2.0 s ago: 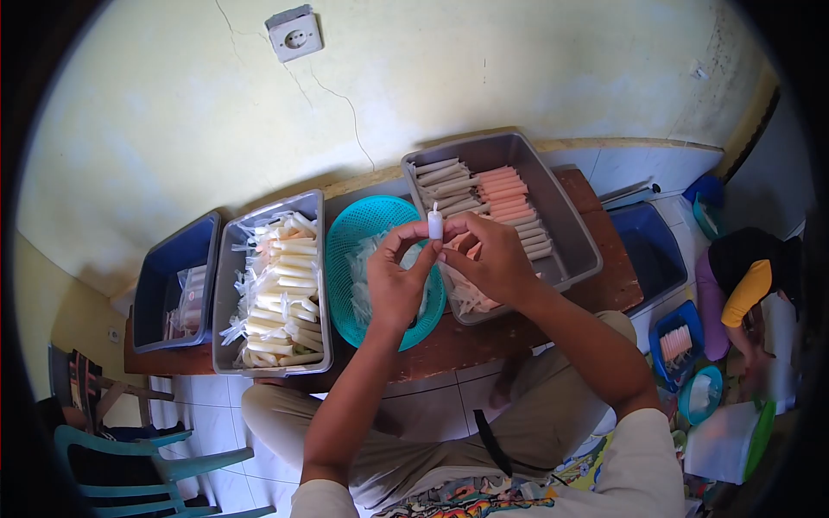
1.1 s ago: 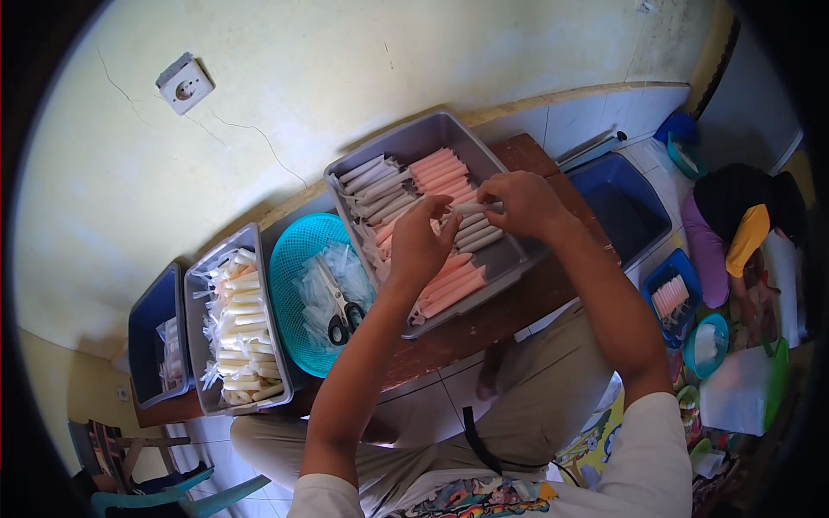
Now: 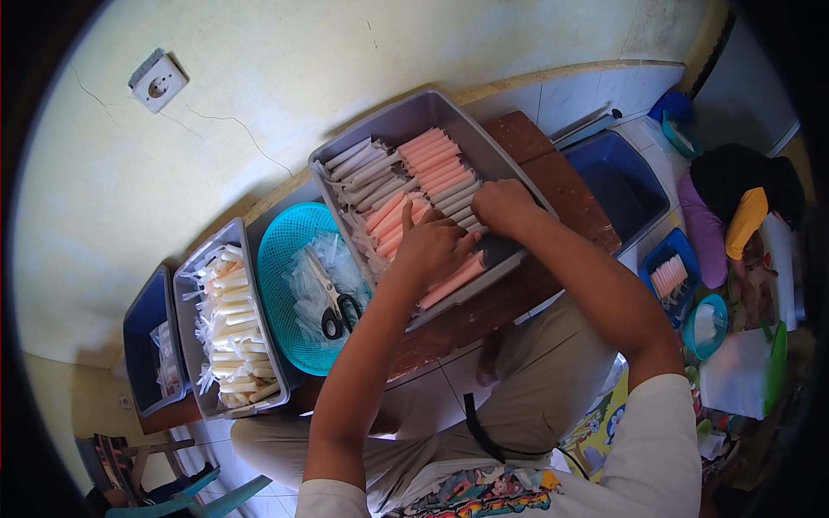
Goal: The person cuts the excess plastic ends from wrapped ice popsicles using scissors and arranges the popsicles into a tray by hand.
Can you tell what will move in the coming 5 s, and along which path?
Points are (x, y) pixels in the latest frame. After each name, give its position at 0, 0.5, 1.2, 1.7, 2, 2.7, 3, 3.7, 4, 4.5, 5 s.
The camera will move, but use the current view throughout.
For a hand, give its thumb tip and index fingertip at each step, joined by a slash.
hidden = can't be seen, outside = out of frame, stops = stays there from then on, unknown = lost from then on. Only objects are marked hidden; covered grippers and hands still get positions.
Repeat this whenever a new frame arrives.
grey wrapped popsicle: hidden hidden hidden hidden hidden hidden (379, 164) (376, 161) (377, 160) (346, 180) (269, 253)
left hand: (474, 237)/(461, 242) (473, 239)/(462, 243) (466, 226)/(460, 226) (446, 207)/(445, 209) (425, 199)/(429, 200) (375, 183)/(370, 173) (371, 174)/(365, 162) (364, 174)/(363, 171) (364, 173)/(367, 163) (327, 185)/(335, 165) (264, 260)/(256, 245)
right hand: (487, 212)/(488, 214) (485, 213)/(485, 215) (490, 224)/(480, 215) (469, 201)/(470, 192) (459, 183)/(461, 173) (413, 176)/(413, 162) (400, 166)/(397, 151) (391, 170)/(387, 161) (392, 166)/(391, 158) (360, 188)/(352, 168) (282, 267)/(269, 234)

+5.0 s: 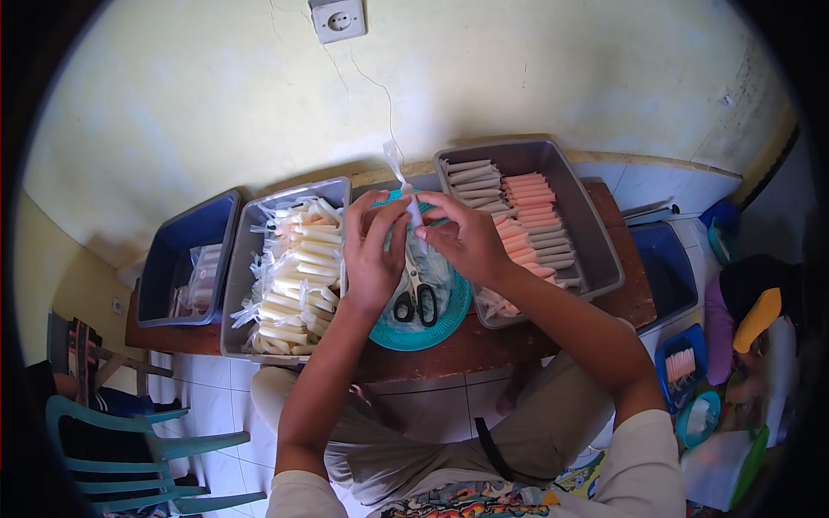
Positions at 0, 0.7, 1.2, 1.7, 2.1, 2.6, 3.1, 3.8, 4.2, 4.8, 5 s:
grey wrapped popsicle: (414, 214) (406, 225) (380, 232) (385, 236) (388, 238) (380, 236) (346, 227) (367, 255) stops
left hand: (404, 219)/(412, 201) (403, 240)/(402, 222) (379, 250)/(374, 234) (383, 251)/(379, 237) (386, 254)/(382, 239) (380, 253)/(376, 237) (344, 242)/(339, 223) (359, 268)/(358, 247) (360, 273)/(360, 254) stops
right hand: (421, 230)/(417, 198) (409, 252)/(411, 211) (413, 288)/(407, 244) (403, 312)/(413, 280) (410, 292)/(412, 278) (412, 301)/(419, 267) (405, 314)/(410, 249) (405, 330)/(401, 257) (401, 332)/(398, 261) stops

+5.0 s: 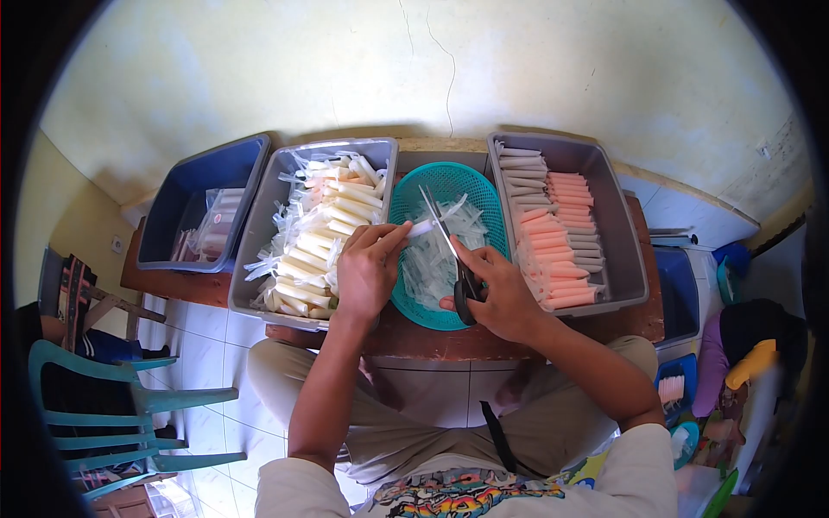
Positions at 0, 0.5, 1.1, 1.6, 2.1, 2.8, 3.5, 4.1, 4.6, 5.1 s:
grey wrapped popsicle: (417, 229) (412, 230) (410, 225) (414, 227) (410, 225) (449, 223) (589, 229) (596, 259) (590, 265) (587, 264)
left hand: (402, 242)/(408, 222) (398, 240)/(402, 225) (396, 238)/(398, 221) (399, 239)/(403, 221) (397, 239)/(399, 220) (448, 238)/(443, 219) (578, 233)/(578, 214) (594, 255)/(589, 249) (586, 263)/(579, 263) (582, 267)/(569, 275)
right hand: (440, 308)/(453, 238) (439, 308)/(450, 240) (422, 265)/(446, 241) (436, 280)/(448, 239) (438, 280)/(448, 244) (459, 259)/(461, 235) (602, 238)/(605, 224) (608, 257)/(605, 257) (600, 263)/(599, 265) (598, 261)/(596, 264)

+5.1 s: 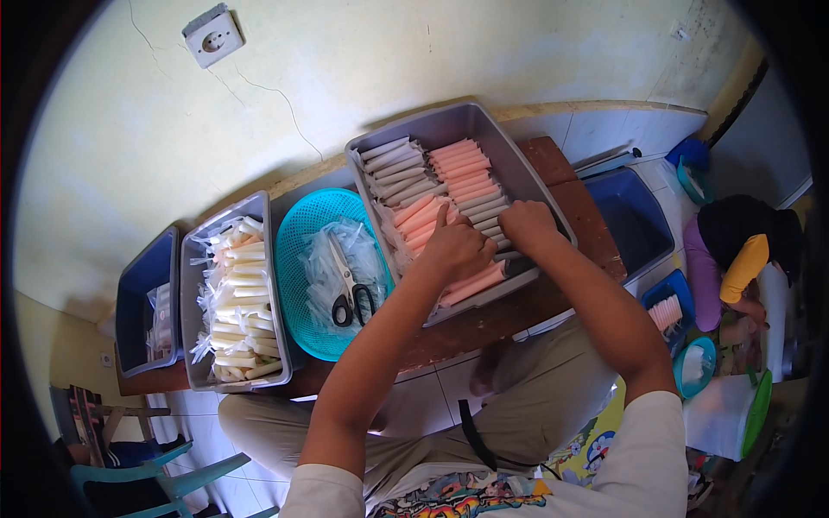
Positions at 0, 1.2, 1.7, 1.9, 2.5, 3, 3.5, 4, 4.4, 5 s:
grey wrapped popsicle: hidden hidden hidden hidden (422, 190) (422, 190) (422, 186) (433, 178) (408, 174) (329, 228)
left hand: (486, 242)/(479, 253) (485, 231)/(488, 238) (427, 188)/(429, 181) (414, 191)/(416, 185) (414, 201)/(409, 208) (409, 204)/(405, 211) (418, 200)/(411, 202) (420, 193)/(413, 193) (399, 178)/(392, 168) (332, 241)/(318, 222)
right hand: (511, 225)/(512, 228) (510, 223)/(506, 221) (466, 195)/(464, 184) (452, 189)/(449, 176) (440, 194)/(436, 179) (440, 194)/(436, 177) (443, 188)/(435, 181) (460, 178)/(455, 170) (421, 201)/(415, 176) (352, 266)/(328, 217)

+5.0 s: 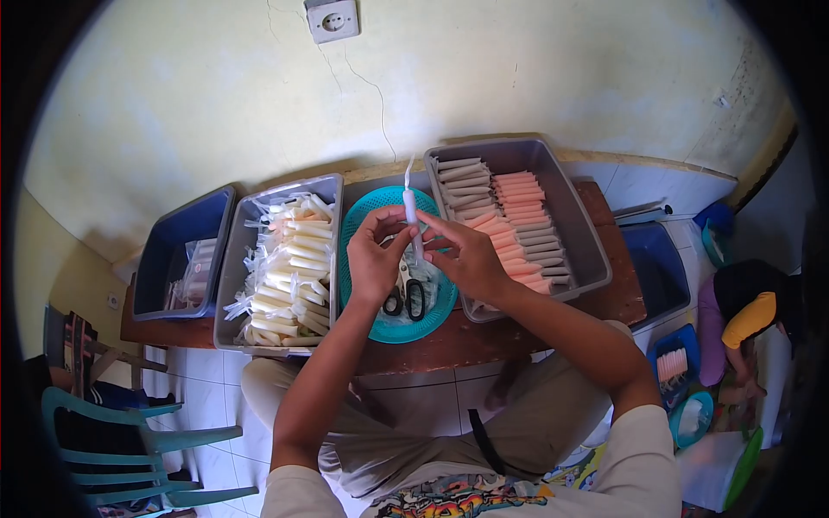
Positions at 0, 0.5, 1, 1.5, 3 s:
black-handled scissors: (403, 272) (403, 272) (404, 276) (403, 274) (395, 256)
grey wrapped popsicle: (412, 218) (377, 242) (374, 247) (376, 249) (360, 244)
left hand: (413, 229)/(404, 210) (379, 262)/(368, 238) (375, 266)/(364, 243) (377, 268)/(367, 244) (349, 260)/(349, 237)
right hand: (428, 255)/(420, 206) (395, 280)/(380, 235) (398, 291)/(395, 255) (394, 297)/(404, 269) (392, 309)/(389, 239)

